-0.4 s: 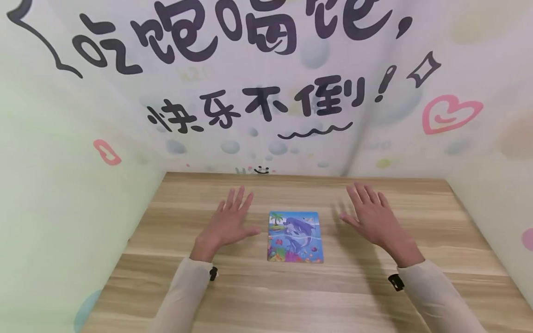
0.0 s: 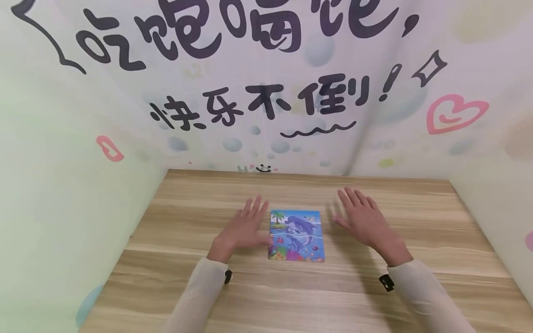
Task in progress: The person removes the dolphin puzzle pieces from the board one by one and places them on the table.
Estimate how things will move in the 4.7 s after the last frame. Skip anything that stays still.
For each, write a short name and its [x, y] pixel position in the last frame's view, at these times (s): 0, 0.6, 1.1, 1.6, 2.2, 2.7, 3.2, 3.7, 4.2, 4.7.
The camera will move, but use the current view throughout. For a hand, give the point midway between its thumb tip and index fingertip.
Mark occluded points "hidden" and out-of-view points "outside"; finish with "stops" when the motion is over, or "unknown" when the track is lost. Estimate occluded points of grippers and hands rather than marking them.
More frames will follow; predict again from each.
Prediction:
palm tree puzzle piece: [279, 218] [279, 218] [279, 218] [279, 218] [279, 218] [279, 218] [278, 218] [278, 218] [280, 216] [295, 215]
left hand: [270, 220] [276, 232] stops
right hand: [336, 204] [314, 213] [291, 217] [284, 218] [283, 218] [281, 217] [282, 221] [283, 222] [284, 217] [301, 215]

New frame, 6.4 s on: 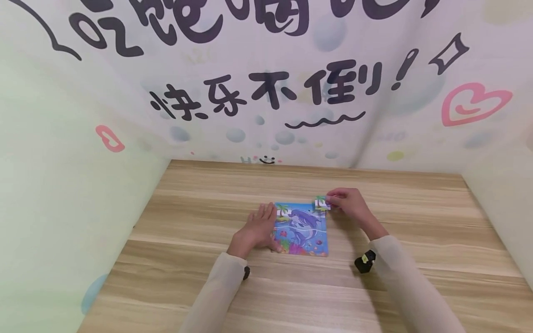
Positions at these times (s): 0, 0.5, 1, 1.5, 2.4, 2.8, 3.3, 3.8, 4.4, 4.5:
palm tree puzzle piece: [321, 203] [342, 201] stops
right hand: [326, 197] [346, 196] [346, 199] [347, 199] [311, 205] [293, 213] [289, 214] [297, 206] [304, 207] [304, 207]

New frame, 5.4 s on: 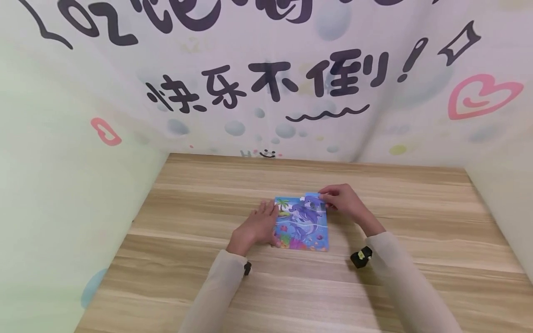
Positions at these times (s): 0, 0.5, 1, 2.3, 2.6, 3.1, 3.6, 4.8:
dolphin head puzzle piece: [313, 199] [341, 199] [359, 199] [366, 200] stops
right hand: [318, 196] [348, 196] [365, 197] [372, 198] [361, 196] [327, 207] [312, 214] [316, 201]

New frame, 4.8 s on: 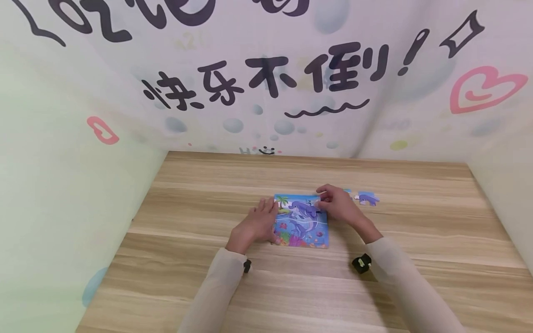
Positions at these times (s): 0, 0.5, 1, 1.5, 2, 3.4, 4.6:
blue sky and dolphin back puzzle piece: [315, 204] [317, 205] [339, 197] [363, 194] [379, 195] [390, 199] [384, 199]
right hand: [315, 198] [320, 201] [344, 192] [367, 188] [383, 190] [394, 196] [376, 191]

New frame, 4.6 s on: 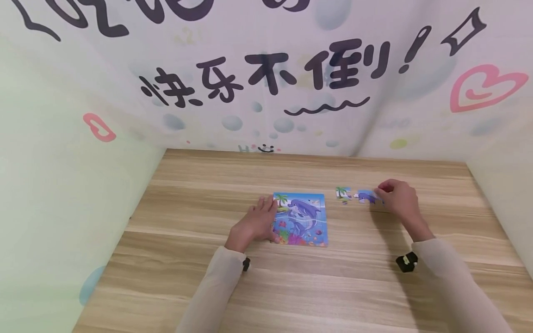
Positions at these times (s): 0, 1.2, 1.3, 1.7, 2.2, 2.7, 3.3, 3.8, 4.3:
right hand: [376, 190] [314, 202] [308, 204] [290, 213] [287, 216] [289, 214] stops

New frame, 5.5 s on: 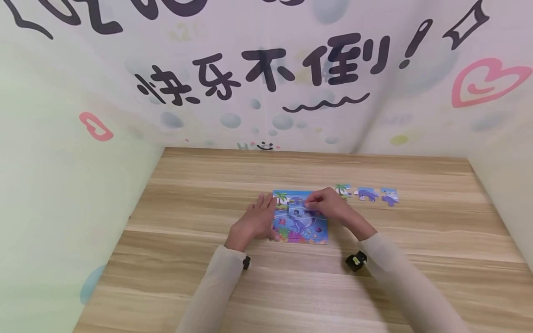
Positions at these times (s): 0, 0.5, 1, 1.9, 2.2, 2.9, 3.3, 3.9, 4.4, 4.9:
blue water puzzle piece: [297, 210] [316, 210] [334, 208] [346, 210] stops
small dolphin puzzle piece: [299, 220] [299, 220] [299, 220] [299, 220] [299, 220] [299, 220] [299, 220] [298, 215] [297, 214] [297, 209]
right hand: [304, 205] [325, 207] [341, 208] [353, 208] [352, 207] [350, 206] [327, 209] [302, 210] stops

